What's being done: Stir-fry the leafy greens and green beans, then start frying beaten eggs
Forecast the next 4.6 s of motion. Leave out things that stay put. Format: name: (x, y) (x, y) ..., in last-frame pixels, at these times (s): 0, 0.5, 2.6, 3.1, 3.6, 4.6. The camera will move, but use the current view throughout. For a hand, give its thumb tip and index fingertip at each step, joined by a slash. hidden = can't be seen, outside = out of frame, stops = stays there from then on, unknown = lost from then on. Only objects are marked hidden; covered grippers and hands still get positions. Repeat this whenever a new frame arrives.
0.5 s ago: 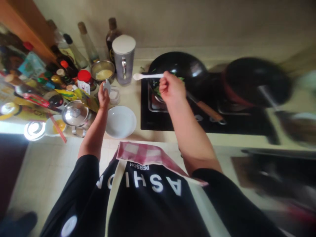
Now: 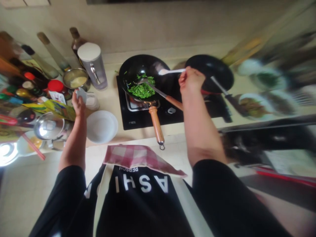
small white plastic spoon: (172, 71) (93, 100) hidden hidden hidden hidden
white seasoning container lid: (81, 95) hidden (87, 101) stops
metal ladle with wooden handle: (163, 95) (163, 95) (183, 78) (157, 77) (160, 74) (166, 66)
chopped green vegetables: (141, 90) (141, 90) (137, 88) (134, 83) stops
right hand: (187, 67)/(186, 70) (96, 98)/(98, 102) (197, 68)/(194, 64) (174, 68)/(172, 66) unknown

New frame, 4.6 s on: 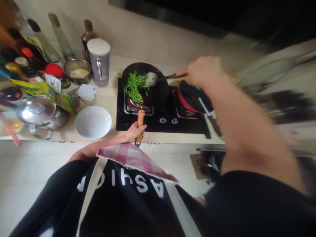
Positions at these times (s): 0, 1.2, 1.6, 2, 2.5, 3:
metal ladle with wooden handle: (168, 77) (162, 91) (165, 88) (170, 85) (178, 91) (177, 80)
chopped green vegetables: (136, 86) (138, 87) (139, 89) (140, 91) (140, 91) (136, 89)
right hand: (182, 78)/(179, 75) (172, 97)/(169, 99) unknown

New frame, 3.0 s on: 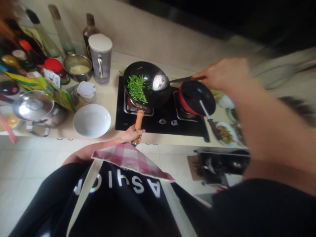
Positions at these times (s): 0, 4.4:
left hand: (148, 129)/(139, 129) outside
right hand: (192, 79)/(197, 75) (52, 144)/(65, 136)

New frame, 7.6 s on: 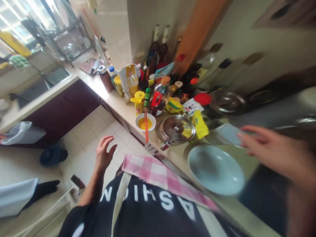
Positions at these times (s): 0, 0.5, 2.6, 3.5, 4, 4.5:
left hand: (115, 144)/(114, 139) (131, 141)/(132, 139) outside outside outside outside
right hand: (234, 134)/(235, 131) (200, 210)/(201, 206) unknown

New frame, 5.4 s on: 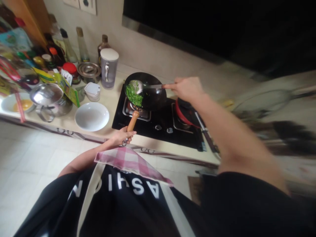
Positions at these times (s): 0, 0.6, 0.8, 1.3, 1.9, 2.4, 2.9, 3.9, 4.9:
metal ladle with wooden handle: (156, 86) (163, 94) (159, 98) (163, 111) (158, 116) (149, 104) (152, 100) (153, 111) (163, 97)
chopped green vegetables: (133, 95) (135, 93) (137, 94) (140, 94) (140, 95) (140, 95) (141, 97) stops
right hand: (173, 87)/(167, 86) (180, 91)/(178, 92) (174, 94)/(172, 95) (176, 122)/(170, 123) (169, 126)/(164, 127) (157, 113)/(156, 116) (160, 107)/(157, 110) (161, 119)/(160, 122) (177, 108)/(176, 105)

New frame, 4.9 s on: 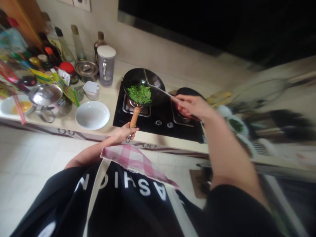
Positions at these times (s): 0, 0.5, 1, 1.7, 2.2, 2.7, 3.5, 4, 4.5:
metal ladle with wooden handle: (162, 92) (167, 88) (171, 84) (154, 89) (153, 83) (171, 92) (157, 81) (157, 87) (150, 89)
chopped green vegetables: (139, 94) (138, 92) (137, 91) (133, 87) (139, 89) (139, 93) (133, 91) (133, 87) (138, 89)

